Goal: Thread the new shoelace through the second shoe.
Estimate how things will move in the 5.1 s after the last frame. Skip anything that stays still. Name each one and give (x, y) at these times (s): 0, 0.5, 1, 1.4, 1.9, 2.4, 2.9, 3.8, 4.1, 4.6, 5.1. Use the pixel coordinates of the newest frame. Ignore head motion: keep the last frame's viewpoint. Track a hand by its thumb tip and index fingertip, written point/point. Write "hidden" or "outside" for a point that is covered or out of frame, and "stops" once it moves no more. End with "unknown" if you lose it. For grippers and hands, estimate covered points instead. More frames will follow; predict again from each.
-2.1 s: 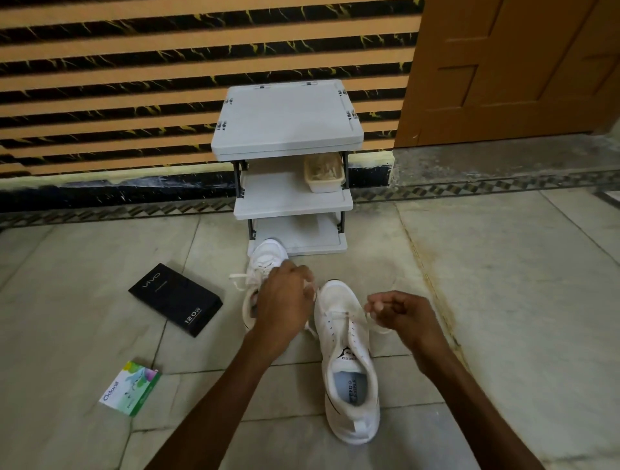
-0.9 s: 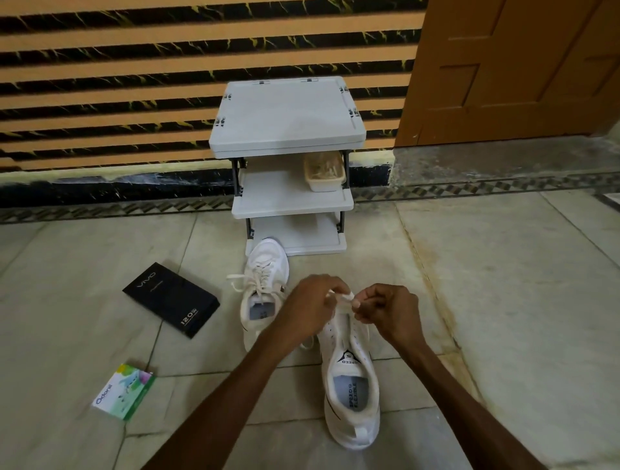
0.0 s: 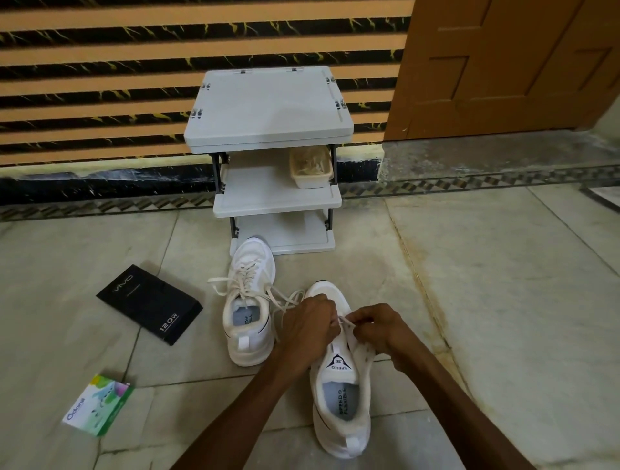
white shoelace: (289, 302) (289, 303) (290, 305) (319, 316) (359, 284) (352, 293) (345, 290) (338, 133) (330, 29) outside (326, 226)
white sneaker: (338, 370) (336, 371) (338, 371) (337, 371) (339, 372) (340, 373) (337, 373) (341, 387) stops
left hand: (336, 316)/(335, 317) (333, 314)/(335, 324) (334, 328)/(343, 327) (332, 323)/(336, 317) (337, 317)/(331, 301) (334, 320)/(331, 297) (337, 322)/(313, 290) (279, 33)/(317, 46) outside outside (296, 182)/(312, 201)
right hand: (360, 332)/(345, 324) (356, 321)/(347, 325) (352, 317)/(345, 318) (368, 274)/(369, 281) (371, 235)/(360, 250) (357, 244)/(358, 272) (346, 250)/(350, 274) (353, 4)/(340, 27) outside outside (351, 188)/(350, 202)

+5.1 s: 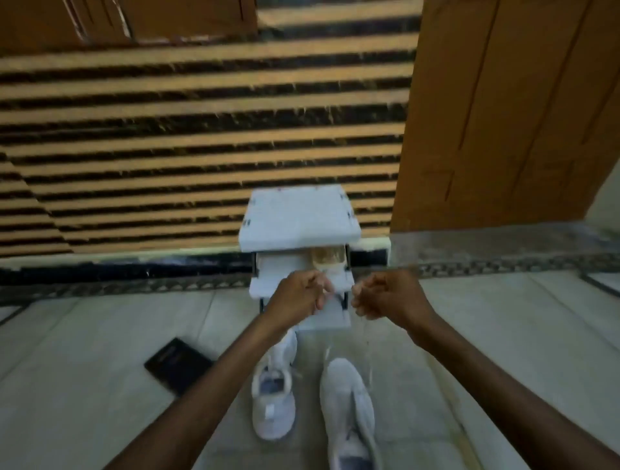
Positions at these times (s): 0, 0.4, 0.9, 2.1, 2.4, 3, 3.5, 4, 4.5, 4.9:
white shoelace: (341, 315) (375, 367) (375, 371) (341, 233) (337, 150) (339, 117) (335, 172) (356, 357) (364, 368) (364, 369)
left hand: (319, 282)/(330, 296) (341, 388)/(347, 395) (342, 393)/(348, 394) (324, 201)/(335, 203) (314, 78)/(329, 81) (318, 24)/(330, 19) (322, 77)/(333, 75) (339, 377)/(344, 380) (347, 412)/(349, 415) (354, 408)/(357, 411)
right hand: (358, 288)/(358, 298) (353, 390)/(377, 411) (359, 385)/(366, 400) (360, 179)/(354, 182) (358, 45)/(354, 55) outside (359, 65)/(353, 80) (370, 371)/(368, 359) (368, 421)/(361, 420) (375, 428)/(361, 416)

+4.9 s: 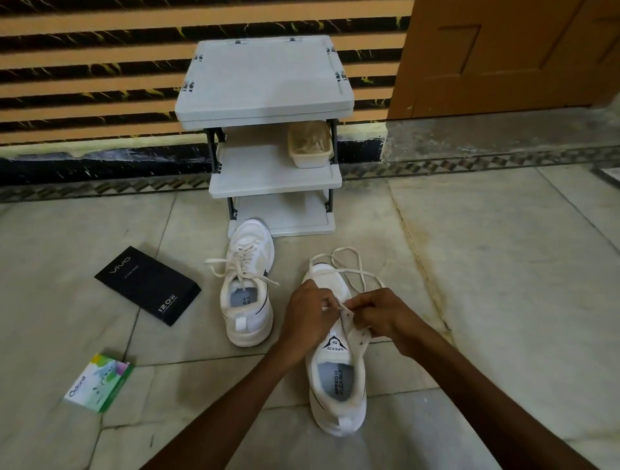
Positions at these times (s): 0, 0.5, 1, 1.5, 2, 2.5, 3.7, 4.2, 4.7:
white shoelace: (350, 267) (347, 267) (349, 268) (350, 268) (348, 269) (357, 275) (353, 270) (355, 277) (367, 309)
left hand: (336, 307)/(340, 310) (336, 305)/(339, 308) (336, 307)/(339, 311) (335, 305)/(337, 311) (332, 309)/(341, 311) (339, 317)/(340, 317) (336, 316)/(330, 283) (335, 318)/(330, 292) (329, 316)/(314, 293)
right hand: (359, 325)/(344, 314) (358, 316)/(345, 315) (346, 315)/(343, 307) (344, 319)/(344, 308) (345, 313)/(343, 308) (385, 235)/(378, 233) (357, 206)/(351, 210) (368, 264)/(364, 277) (378, 287)/(381, 290)

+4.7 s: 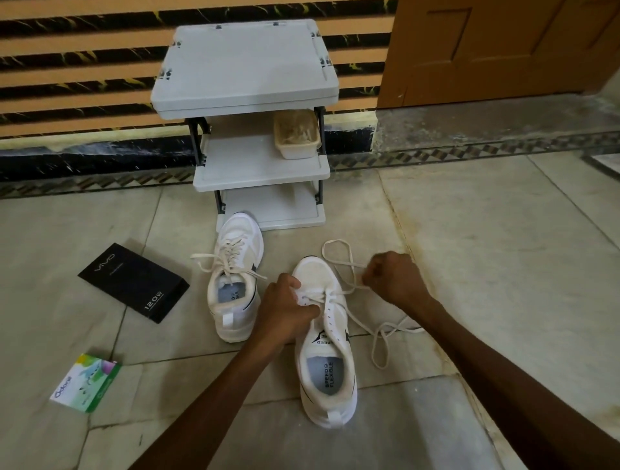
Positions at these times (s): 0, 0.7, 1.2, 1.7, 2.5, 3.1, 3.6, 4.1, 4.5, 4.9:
white shoelace: (356, 300) (355, 317) (371, 334) (352, 277) (327, 294) (325, 299) (327, 299) (305, 284) (311, 252) (291, 261)
left hand: (318, 309)/(303, 286) (297, 311)/(289, 290) (299, 310)/(287, 290) (294, 309)/(295, 290) (251, 196)/(232, 182) (294, 276)/(299, 276) (302, 291)/(305, 308) (294, 241)/(300, 261) (277, 213)/(285, 210) (275, 198)/(285, 214)
right hand: (368, 278)/(371, 282) (325, 290)/(324, 296) (316, 298)/(319, 300) (308, 299)/(305, 298) (318, 321)/(325, 319) (319, 319)/(329, 320) (319, 319)/(329, 319) (316, 315)/(328, 318) (327, 256)/(317, 244) (292, 240)/(289, 248)

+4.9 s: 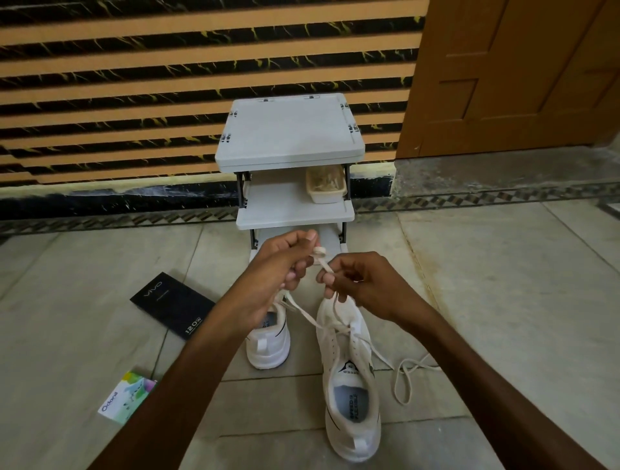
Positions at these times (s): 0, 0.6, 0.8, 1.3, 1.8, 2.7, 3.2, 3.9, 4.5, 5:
white shoelace: (325, 291) (336, 322) (346, 322) (348, 325) (346, 334) (349, 336) (351, 337) (362, 341) (372, 303) (372, 305)
left hand: (314, 238)/(322, 251) (286, 285)/(290, 284) (337, 312)/(340, 320) (343, 317)/(344, 325) (347, 337)/(346, 336) (356, 341)/(357, 339) (344, 344)/(349, 343) (354, 354)/(357, 352) (349, 354)/(337, 317) (352, 345)/(335, 316)
right hand: (325, 273)/(322, 280) (351, 313)/(353, 316) (351, 313)/(339, 310) (356, 322)/(357, 314) (353, 356)/(358, 347) (355, 354)/(349, 345) (358, 344)/(356, 345) (369, 346)/(382, 355) (420, 159)/(416, 183) (407, 184)/(410, 191)

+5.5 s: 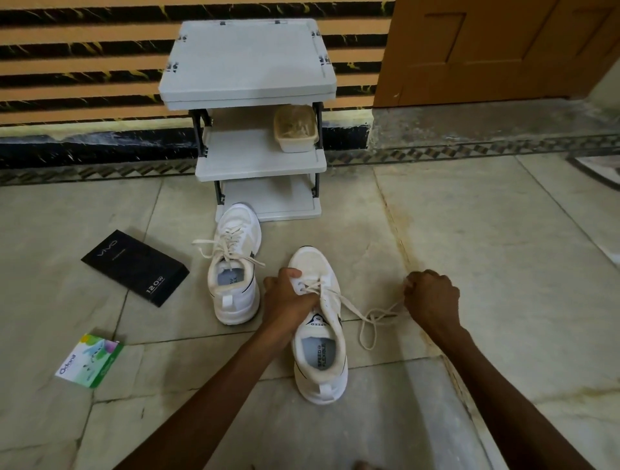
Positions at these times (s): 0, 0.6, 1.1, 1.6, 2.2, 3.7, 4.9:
white shoelace: (368, 314) (373, 304) (357, 297) (352, 318) (340, 283) (312, 285) (361, 288)
left hand: (314, 295)/(302, 273) (317, 295)/(302, 274) (311, 292)/(306, 276) (331, 290)/(333, 287) (342, 282)/(336, 276) (306, 280)/(308, 278) (294, 300)/(300, 294)
right hand: (409, 287)/(411, 290) (374, 319)/(384, 319) (358, 299)/(351, 304) (356, 305)/(351, 311) (340, 285)/(339, 284) (316, 277)/(317, 278) (299, 283)/(305, 284)

